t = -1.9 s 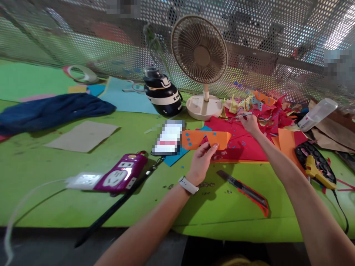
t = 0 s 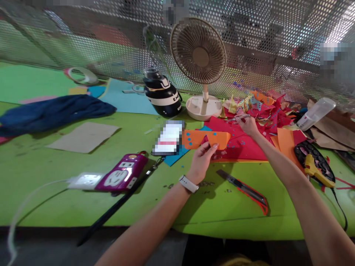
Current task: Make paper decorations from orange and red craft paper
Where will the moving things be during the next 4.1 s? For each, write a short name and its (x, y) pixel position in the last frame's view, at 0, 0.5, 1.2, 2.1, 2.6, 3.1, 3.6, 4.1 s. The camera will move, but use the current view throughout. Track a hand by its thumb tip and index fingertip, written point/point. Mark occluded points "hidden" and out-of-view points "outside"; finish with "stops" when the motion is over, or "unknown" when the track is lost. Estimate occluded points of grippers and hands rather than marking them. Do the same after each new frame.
orange paper cutout with blue dots: (206, 139) (205, 139) (206, 139) (211, 141) (191, 135) (192, 134) (194, 136) (198, 139)
metal tweezers: (241, 117) (246, 119) (242, 147) (250, 125) (240, 130) (239, 130) (241, 128) (250, 126)
left hand: (221, 145)/(219, 145) (221, 143)/(219, 144) (222, 145)/(219, 147) (226, 151)/(224, 151) (195, 139)/(196, 140) (196, 137)/(195, 140) (199, 138)/(199, 139) (217, 143)/(212, 139)
right hand: (235, 118)/(233, 119) (241, 118)/(238, 119) (241, 148)/(239, 147) (249, 120)/(248, 124) (237, 129)/(235, 129) (235, 131)/(235, 131) (236, 128)/(237, 128) (247, 126)/(246, 126)

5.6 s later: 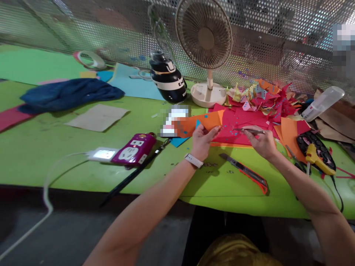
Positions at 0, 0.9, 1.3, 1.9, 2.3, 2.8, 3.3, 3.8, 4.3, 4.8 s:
orange paper cutout with blue dots: (199, 122) (207, 124) (209, 124) (204, 123) (202, 124) (211, 124) (212, 122) (205, 123) (201, 124) (202, 124)
metal tweezers: (248, 130) (252, 125) (250, 126) (248, 126) (249, 125) (250, 125) (251, 124) (252, 124) (247, 132) (247, 131)
left hand: (221, 127)/(215, 125) (227, 131)/(222, 127) (225, 128)/(221, 128) (215, 123)/(214, 127) (212, 122)/(213, 125) (212, 118)/(223, 126) (218, 124)/(219, 125) (220, 125)/(213, 130) (219, 126)/(216, 125) (221, 127)/(217, 126)
right hand: (242, 133)/(239, 131) (251, 123)/(249, 122) (248, 124)/(245, 124) (248, 124)/(246, 124) (248, 124)/(246, 124) (249, 123)/(245, 124) (251, 121)/(247, 122) (253, 121)/(248, 121) (241, 134)/(239, 135) (242, 133)/(241, 136)

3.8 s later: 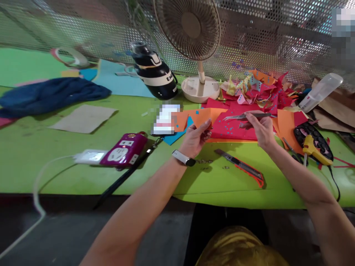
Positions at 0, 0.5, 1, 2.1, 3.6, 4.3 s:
orange paper cutout with blue dots: (196, 118) (192, 119) (194, 120) (204, 125) (207, 126) (212, 127)
metal tweezers: (246, 117) (242, 126) (242, 125) (243, 121) stops
left hand: (212, 120)/(206, 125) (212, 121)/(210, 121) (214, 122)/(210, 121) (227, 132)/(224, 131) (227, 133)/(226, 131) (232, 139)/(231, 135)
right hand: (246, 114)/(242, 115) (235, 129)/(234, 130) (237, 127)/(236, 130) (236, 123)/(234, 122) (236, 123)/(234, 123) (232, 126)/(231, 118)

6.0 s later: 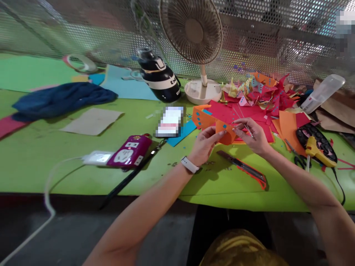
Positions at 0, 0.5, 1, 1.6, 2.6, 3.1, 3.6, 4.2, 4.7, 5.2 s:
orange paper cutout with blue dots: (214, 124) (214, 125) (215, 125) (183, 114) (170, 113) (173, 113) (175, 112) (183, 115) (197, 119) (203, 120)
metal tweezers: (245, 126) (246, 126) (247, 127) (263, 111) (220, 114) (221, 113) (223, 113) (255, 127) (273, 138) (262, 146)
left hand: (225, 133)/(223, 130) (226, 134)/(224, 130) (226, 135)/(225, 130) (203, 116)/(197, 111) (193, 113)/(183, 107) (196, 114)/(188, 109) (198, 115)/(190, 109) (205, 119)/(197, 113) (216, 126)/(210, 119) (220, 127)/(216, 122)
right hand: (234, 130)/(233, 124) (234, 130)/(234, 124) (234, 130)/(234, 124) (261, 107)/(252, 102) (217, 114)/(214, 113) (220, 112)/(216, 113) (220, 112)/(216, 115) (255, 126)/(250, 126) (267, 137)/(262, 132) (297, 144)/(287, 131)

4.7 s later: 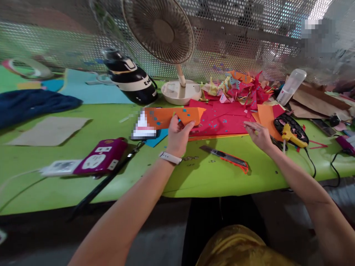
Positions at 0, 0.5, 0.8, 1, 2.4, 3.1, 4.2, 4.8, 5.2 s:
orange paper cutout with blue dots: (175, 116) (181, 116) (182, 116) (186, 116) (192, 119) stops
metal tweezers: (251, 127) (242, 137) stops
yellow hot glue gun: (292, 136) (290, 136) (289, 136) (290, 134) (233, 131) stops
left hand: (196, 121)/(189, 115) (199, 122)/(195, 118) (202, 124)/(199, 117) (205, 126)/(202, 119) (209, 129)/(208, 126) (211, 130)/(211, 126) (211, 131)/(212, 126) stops
right hand: (246, 127)/(242, 124) (275, 132)/(265, 121) (291, 142)/(290, 132) (293, 139)/(292, 129) (225, 138)/(222, 131) stops

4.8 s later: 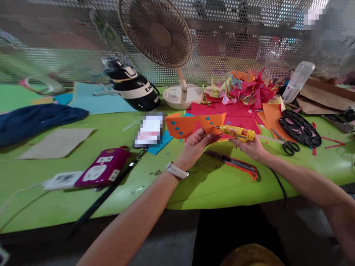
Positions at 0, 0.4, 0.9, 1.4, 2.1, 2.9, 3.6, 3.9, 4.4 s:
orange paper cutout with blue dots: (196, 124) (195, 125) (195, 126) (193, 126) (186, 121) (181, 119) (185, 120) (188, 121) (189, 122)
metal tweezers: (248, 138) (248, 138) (248, 138) (248, 138) (248, 138) (250, 130) (249, 121) (247, 123) (247, 125)
yellow hot glue gun: (240, 133) (239, 134) (239, 134) (237, 137) (290, 126) (295, 133) stops
left hand: (215, 134)/(216, 129) (215, 135)/(217, 129) (215, 135)/(217, 130) (215, 134)/(216, 131) (209, 129)/(209, 124) (204, 125)/(202, 121) (207, 127)/(207, 121) (209, 128)/(208, 122) (209, 129)/(208, 124)
right hand: (229, 140)/(226, 133) (229, 140)/(226, 133) (229, 140)/(225, 132) (233, 140)/(235, 141) (284, 134)/(288, 122) (256, 133)/(256, 131) (245, 114)/(249, 120) (244, 120)/(246, 123) (243, 119)/(246, 126)

